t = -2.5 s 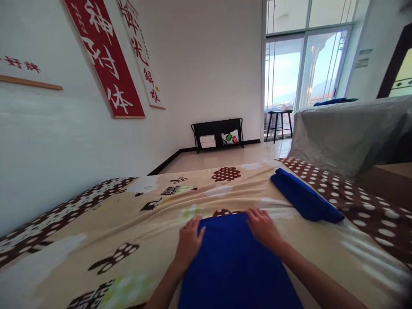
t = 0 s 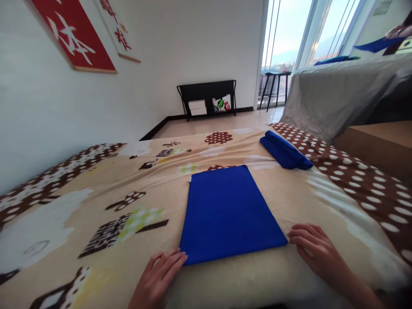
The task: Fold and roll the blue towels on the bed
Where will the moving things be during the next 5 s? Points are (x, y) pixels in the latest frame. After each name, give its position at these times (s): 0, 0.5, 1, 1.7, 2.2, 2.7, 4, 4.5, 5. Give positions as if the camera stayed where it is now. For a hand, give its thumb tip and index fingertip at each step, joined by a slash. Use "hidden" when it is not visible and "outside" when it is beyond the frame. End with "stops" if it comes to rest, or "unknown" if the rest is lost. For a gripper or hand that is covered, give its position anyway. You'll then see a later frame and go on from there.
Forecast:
blue towel: (227, 211) (226, 211) (228, 219) (229, 221) (231, 221) (229, 213) (228, 215) (228, 215) (232, 233)
left hand: (169, 269)/(189, 258) (170, 267)/(184, 261) (177, 270)/(181, 264) (234, 261)/(239, 254) (182, 281)/(193, 273) (215, 256)/(222, 246) (202, 247)/(207, 228) (184, 272)/(195, 258) unknown
right hand: (295, 244)/(287, 244) (285, 241)/(275, 237) (289, 248)/(282, 245) (250, 248)/(239, 241) (289, 258)/(279, 251) (249, 264)/(233, 255) (264, 239)/(259, 220) (286, 249)/(275, 237) (301, 266)/(292, 257)

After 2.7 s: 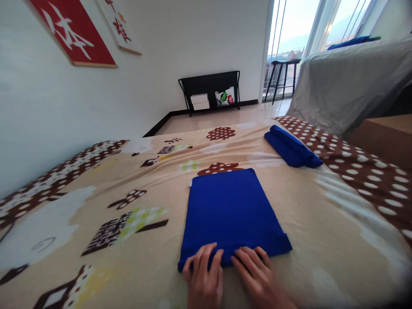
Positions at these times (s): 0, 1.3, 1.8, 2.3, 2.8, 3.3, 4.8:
blue towel: (230, 216) (229, 218) (229, 218) (233, 237) (233, 226) (233, 229) (228, 209)
left hand: (214, 263)/(222, 252) (201, 251)/(206, 231) (182, 277)/(193, 263) unknown
right hand: (250, 273)/(233, 262) (267, 245)/(262, 224) (291, 256)/(279, 244) (307, 277)/(297, 267) (249, 284)/(236, 265) (247, 276)/(239, 253) (256, 181)/(252, 176)

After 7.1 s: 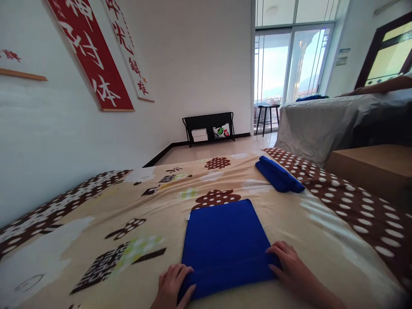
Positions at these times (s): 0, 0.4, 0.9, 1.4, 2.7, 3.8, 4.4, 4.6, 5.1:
blue towel: (227, 246) (227, 252) (228, 249) (227, 250) (228, 254) (226, 253) (226, 253) (225, 247) (225, 268)
right hand: (272, 267)/(266, 257) (278, 269)/(274, 269) (283, 282)/(272, 270) (277, 261)/(272, 262) (278, 276)/(261, 257) (252, 276)/(248, 254) (275, 279)/(260, 260) (273, 268)/(258, 253) (267, 274)/(254, 258)

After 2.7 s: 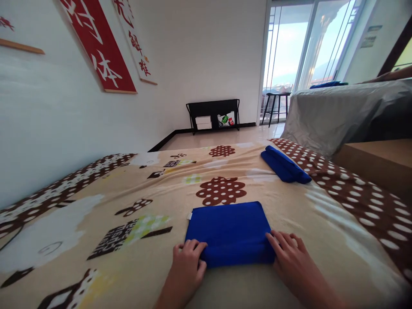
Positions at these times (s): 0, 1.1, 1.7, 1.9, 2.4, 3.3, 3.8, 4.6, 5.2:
blue towel: (230, 234) (227, 234) (228, 236) (227, 230) (227, 245) (231, 241) (229, 240) (226, 239) (226, 225)
left hand: (199, 263)/(210, 250) (204, 254)/(210, 237) (192, 267)/(206, 250) (191, 259)/(204, 242) (211, 263)/(219, 247) (207, 246)/(206, 231) (186, 272)/(199, 253) (216, 262)/(219, 237) (203, 241)/(202, 227)
right hand: (279, 257)/(262, 239) (253, 255)/(250, 236) (275, 259)/(262, 242) (273, 249)/(259, 235) (268, 254)/(256, 239) (254, 226)/(252, 215) (282, 252)/(265, 239) (260, 247)/(247, 227) (259, 227)/(255, 213)

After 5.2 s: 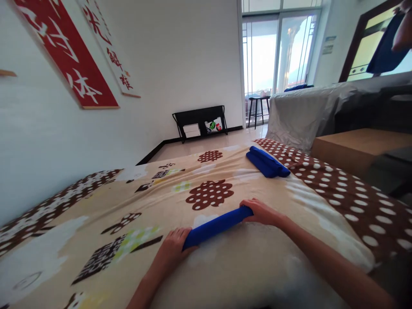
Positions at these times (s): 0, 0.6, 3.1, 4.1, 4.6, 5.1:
blue towel: (218, 226) (241, 226) (251, 164) stops
bunch of blue, grey and purple towels: hidden hidden hidden hidden (105, 226) (94, 241)
left hand: (194, 243)/(192, 230) (252, 269)/(248, 246) unknown
right hand: (243, 221)/(240, 209) (219, 201)/(216, 186) unknown

